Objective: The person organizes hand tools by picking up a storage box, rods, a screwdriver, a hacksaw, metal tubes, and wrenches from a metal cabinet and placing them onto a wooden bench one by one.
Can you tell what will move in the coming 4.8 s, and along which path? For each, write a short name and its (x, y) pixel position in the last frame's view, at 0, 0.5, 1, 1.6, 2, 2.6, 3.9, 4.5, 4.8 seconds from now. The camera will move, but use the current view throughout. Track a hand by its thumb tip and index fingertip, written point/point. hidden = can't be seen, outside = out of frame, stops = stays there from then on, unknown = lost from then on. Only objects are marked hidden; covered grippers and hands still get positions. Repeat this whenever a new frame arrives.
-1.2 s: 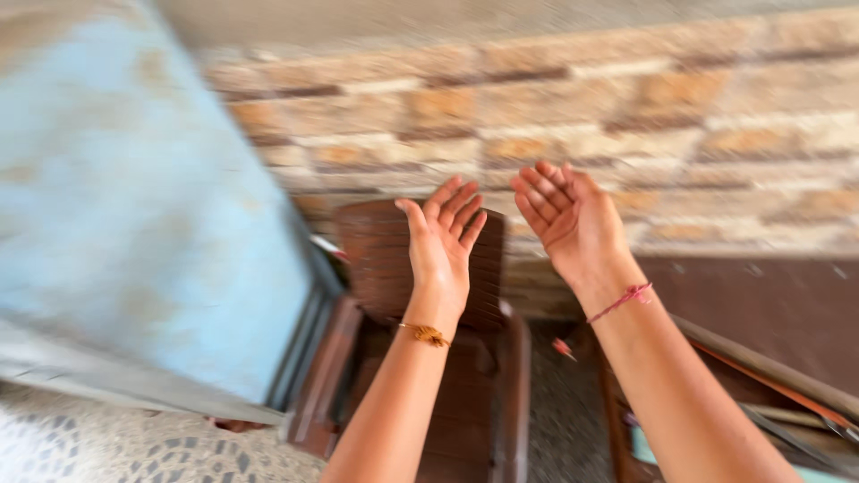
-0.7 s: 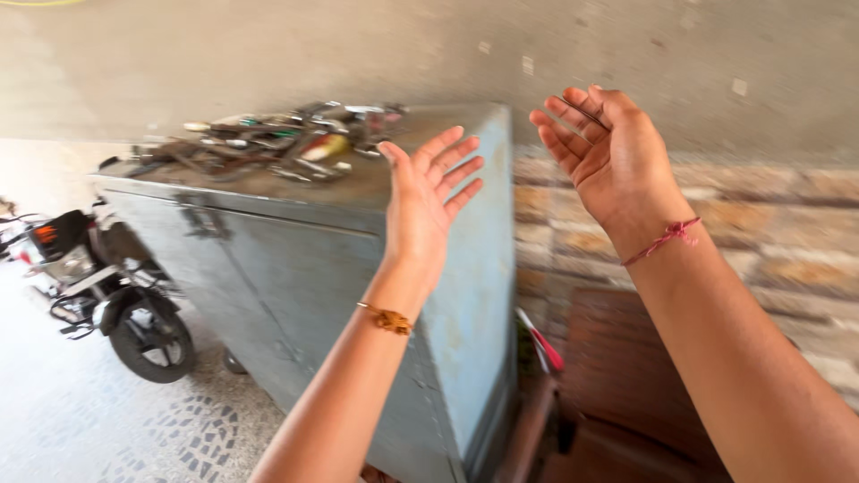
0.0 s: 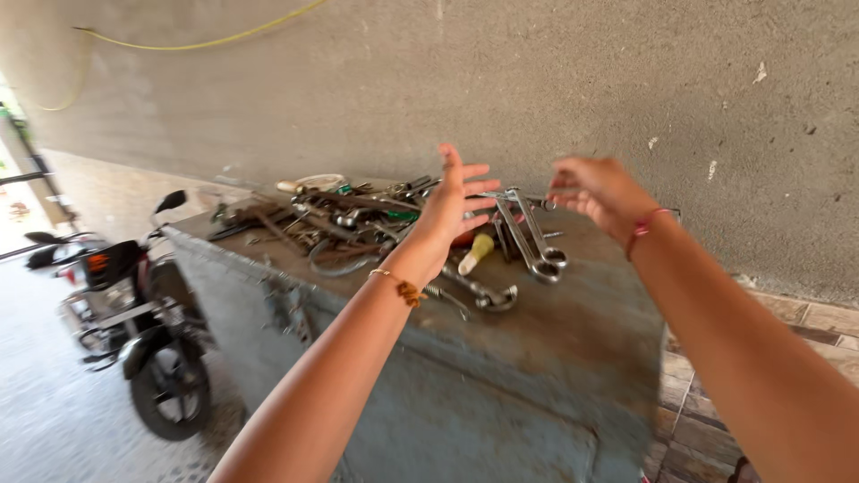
large silver double-ended ring wrench: (532, 225) (563, 256) (580, 211) (607, 148) (678, 162) outside hidden hidden hidden
left hand: (446, 146)/(486, 167) (547, 214)/(564, 208) (558, 213)/(570, 208) (590, 149)/(580, 157) (652, 157)/(631, 173) outside unknown
right hand: (559, 166)/(557, 174) (557, 254)/(570, 252) (592, 227)/(597, 227) (623, 151)/(634, 148) (701, 170)/(728, 185) outside unknown

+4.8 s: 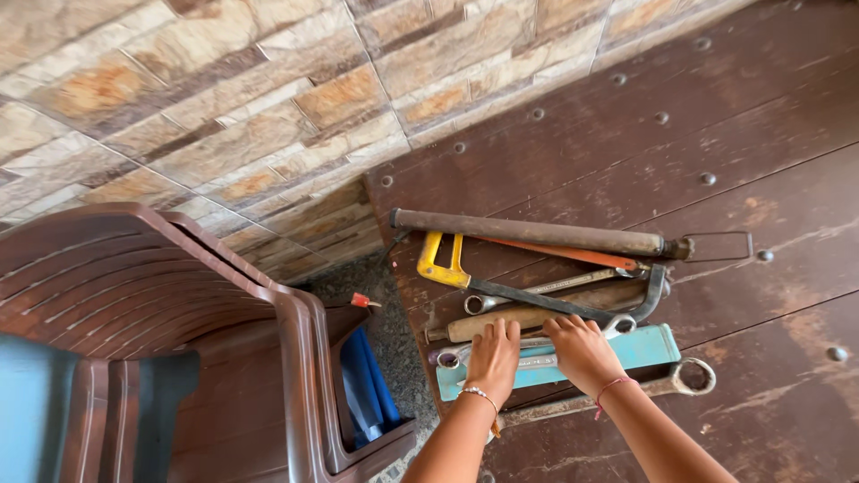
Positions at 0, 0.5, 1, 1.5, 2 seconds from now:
left hand: (503, 349)/(508, 330) (515, 329)/(513, 299) (264, 226)/(297, 181) outside unknown
right hand: (563, 347)/(548, 333) (549, 315)/(547, 303) (424, 187)/(429, 152) outside unknown

